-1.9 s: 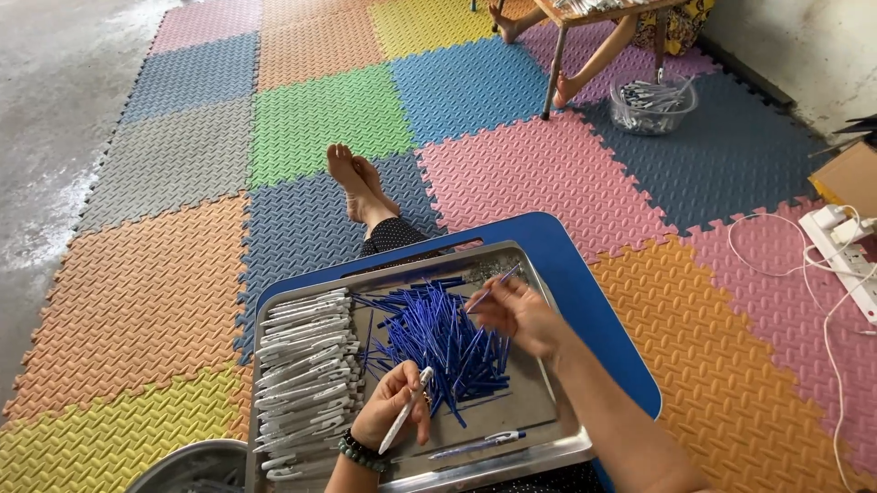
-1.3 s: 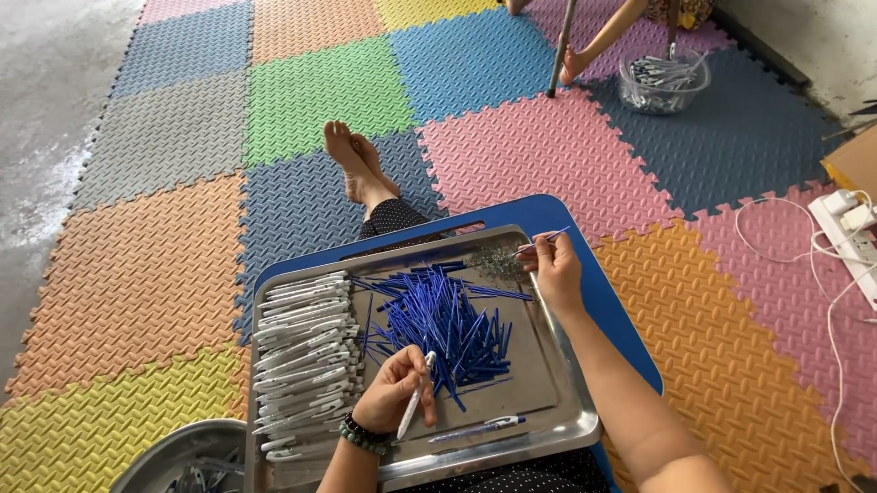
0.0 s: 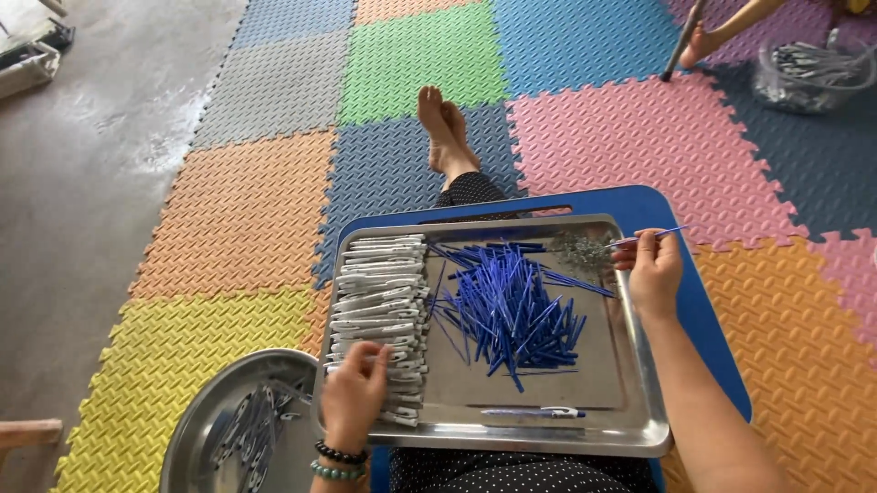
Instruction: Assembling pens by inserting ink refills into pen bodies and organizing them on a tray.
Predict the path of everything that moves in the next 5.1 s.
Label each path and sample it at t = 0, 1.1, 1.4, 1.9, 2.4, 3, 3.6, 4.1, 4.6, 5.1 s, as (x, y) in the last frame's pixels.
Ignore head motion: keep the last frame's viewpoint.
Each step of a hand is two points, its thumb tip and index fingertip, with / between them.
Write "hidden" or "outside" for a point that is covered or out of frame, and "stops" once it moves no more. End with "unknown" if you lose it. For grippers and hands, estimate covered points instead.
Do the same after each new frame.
blue ink refill: (647, 237) (668, 245) (605, 268) (529, 308) (528, 312) (516, 343) (522, 297) hidden hidden hidden
white pen body: (533, 412) (512, 339) (490, 318) (484, 328) (487, 327) (487, 329) (472, 333) (469, 333) (490, 345) (496, 361)
left hand: (386, 351)/(379, 357) (510, 345)/(516, 311) (485, 313)/(481, 288) (482, 328)/(484, 302) (483, 330)/(486, 305) (487, 333)/(489, 308) (468, 327)/(467, 299) (463, 324)/(468, 299) (486, 339)/(490, 314) (497, 359)/(504, 322)
right hand: (646, 233)/(638, 235) (643, 245)/(663, 237) (568, 267)/(572, 265) (491, 320)/(497, 312) (491, 322)/(496, 315) (495, 331)/(495, 325) (506, 324)/(514, 270) (510, 341)/(510, 285) (490, 284)/(496, 294) (584, 238)/(571, 239)

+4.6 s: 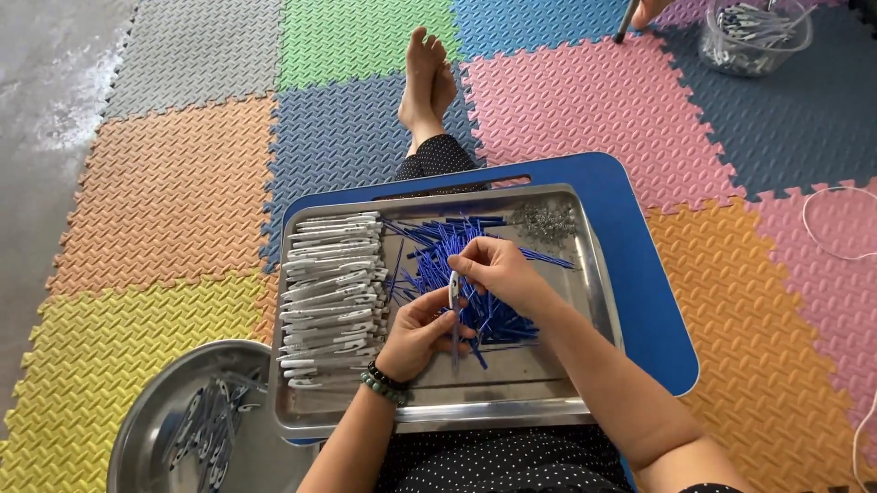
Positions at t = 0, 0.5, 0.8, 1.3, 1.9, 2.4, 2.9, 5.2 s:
white pen body: (455, 318) (462, 333) (461, 336) (450, 329) (439, 331) (421, 308) (318, 327) hidden
blue ink refill: hidden (498, 260) (494, 261) (474, 277) (477, 290) (453, 297) (555, 209) hidden
left hand: (451, 312)/(454, 287) (463, 332)/(468, 294) (462, 333)/(466, 287) (449, 319)/(448, 275) (443, 310)/(451, 284) (423, 293)/(431, 296) (297, 318)/(293, 321) (229, 427)/(212, 432)
right hand: (451, 257)/(459, 267) (545, 205)/(532, 207) (535, 213)/(525, 216) (484, 244)/(480, 235) (478, 262)/(466, 280) (459, 290)/(447, 289) (562, 218)/(562, 208) unknown

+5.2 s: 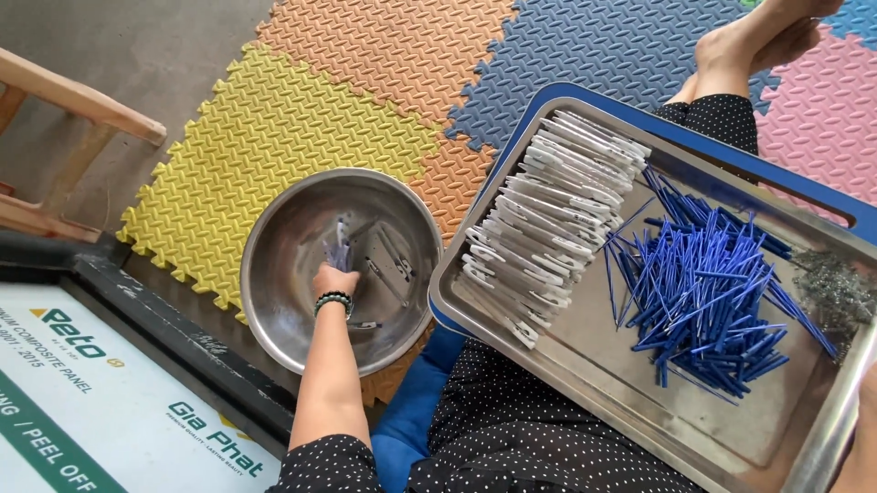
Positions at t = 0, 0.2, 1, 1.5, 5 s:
large bunch of white and blue pens: (340, 249) (322, 234) (706, 433) (694, 463) (694, 463)
left hand: (353, 277)/(333, 270) (355, 257)/(342, 258) (685, 422)/(690, 399) (501, 294)/(505, 265) (502, 420)/(519, 398)

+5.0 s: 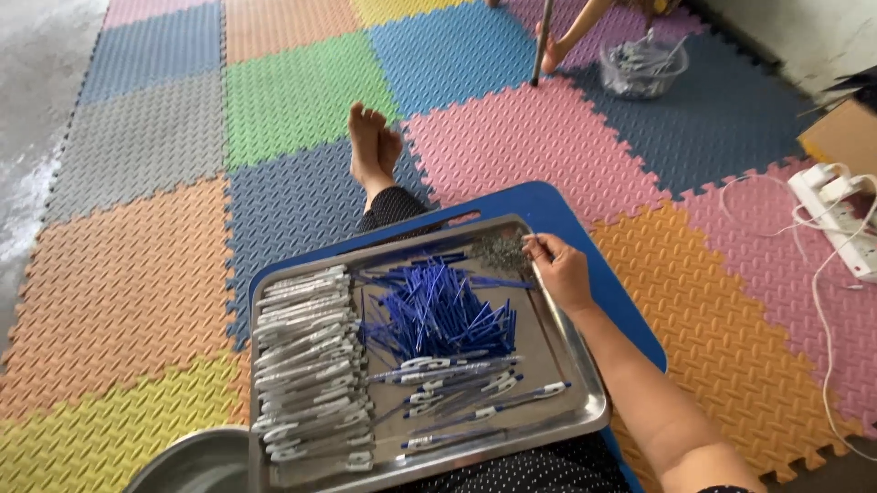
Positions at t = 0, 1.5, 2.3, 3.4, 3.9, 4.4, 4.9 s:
blue ink refill: (539, 242) (511, 257) (457, 256) (452, 299) (455, 304) (453, 319) (473, 296)
white pen body: hidden hidden (398, 297) (415, 340) (424, 340) (426, 341) (425, 350)
left hand: outside/(348, 465) (371, 380)/(366, 377) (403, 317)/(400, 296) (398, 322)/(401, 300) (420, 336)/(412, 303) (423, 339)/(411, 306) (420, 343)/(416, 310)
right hand: (533, 240)/(530, 238) (507, 265)/(499, 260) (443, 279)/(440, 275) (427, 320)/(429, 315) (420, 325)/(423, 319) (421, 330)/(424, 321) (447, 306)/(438, 290)

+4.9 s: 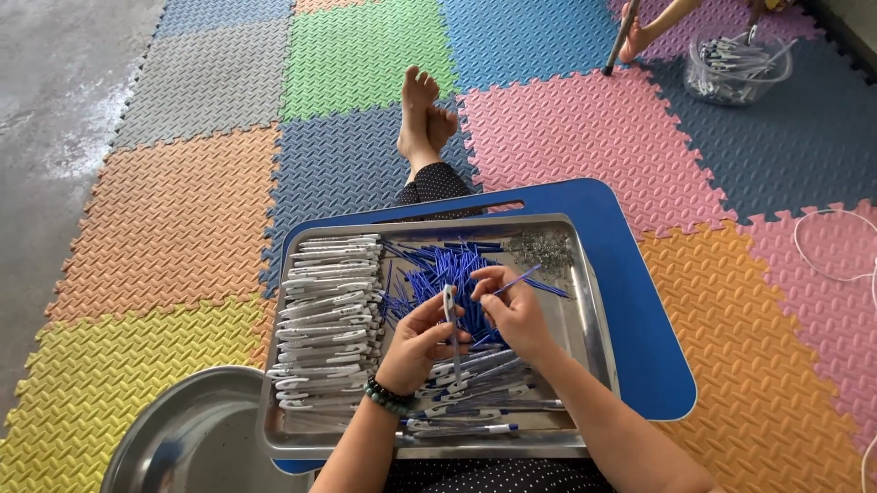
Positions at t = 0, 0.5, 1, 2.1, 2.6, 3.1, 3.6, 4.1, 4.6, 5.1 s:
white pen body: (454, 330) (456, 335) (463, 359) (410, 335) (415, 337) (414, 326) (413, 326) (411, 316) (408, 307) (406, 316)
blue ink refill: hidden hidden (500, 274) (469, 296) (474, 286) (466, 294) stops
left hand: (450, 323)/(449, 289) (454, 332)/(456, 296) (465, 353)/(474, 309) (417, 312)/(430, 310) (418, 313)/(430, 310) (420, 307)/(429, 311) (422, 312)/(429, 314) (413, 309)/(428, 310) stops
right hand: (483, 290)/(476, 272) (465, 275)/(464, 283) (533, 234)/(517, 241) (484, 276)/(474, 276) (484, 273)/(469, 276) (478, 281)/(461, 287) (478, 281)/(466, 287) (477, 284)/(468, 293) (470, 290)/(460, 297) (458, 309)/(459, 301)

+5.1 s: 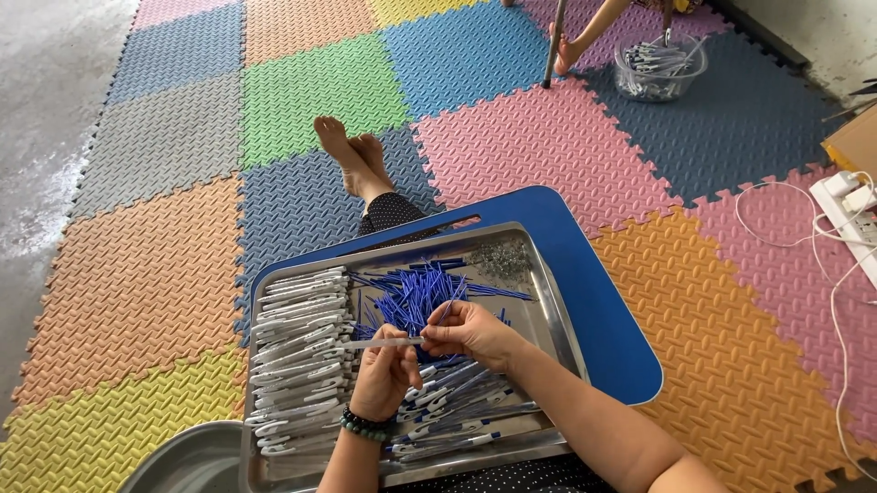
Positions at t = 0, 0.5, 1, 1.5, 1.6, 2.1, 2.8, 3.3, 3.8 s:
white pen body: (381, 344) (363, 355) (267, 391) (312, 365) hidden hidden hidden hidden hidden
blue ink refill: (441, 319) (525, 231) (545, 250) (554, 238) (550, 243) (545, 243) (533, 241) (536, 241) (447, 311)
left hand: (384, 337)/(399, 336) (362, 337)/(372, 332) (274, 392)/(280, 374) (333, 373)/(338, 361) (368, 371)/(375, 363) (415, 367)/(414, 358) (406, 345)/(405, 328) (396, 338)/(389, 318) (412, 340)/(406, 314)
right hand: (431, 331)/(431, 323) (497, 259)/(500, 250) (520, 253)/(521, 247) (531, 244)/(534, 241) (528, 245)/(531, 246) (522, 252)/(526, 253) (517, 251)/(519, 252) (510, 250)/(512, 253) (424, 325)/(426, 318)

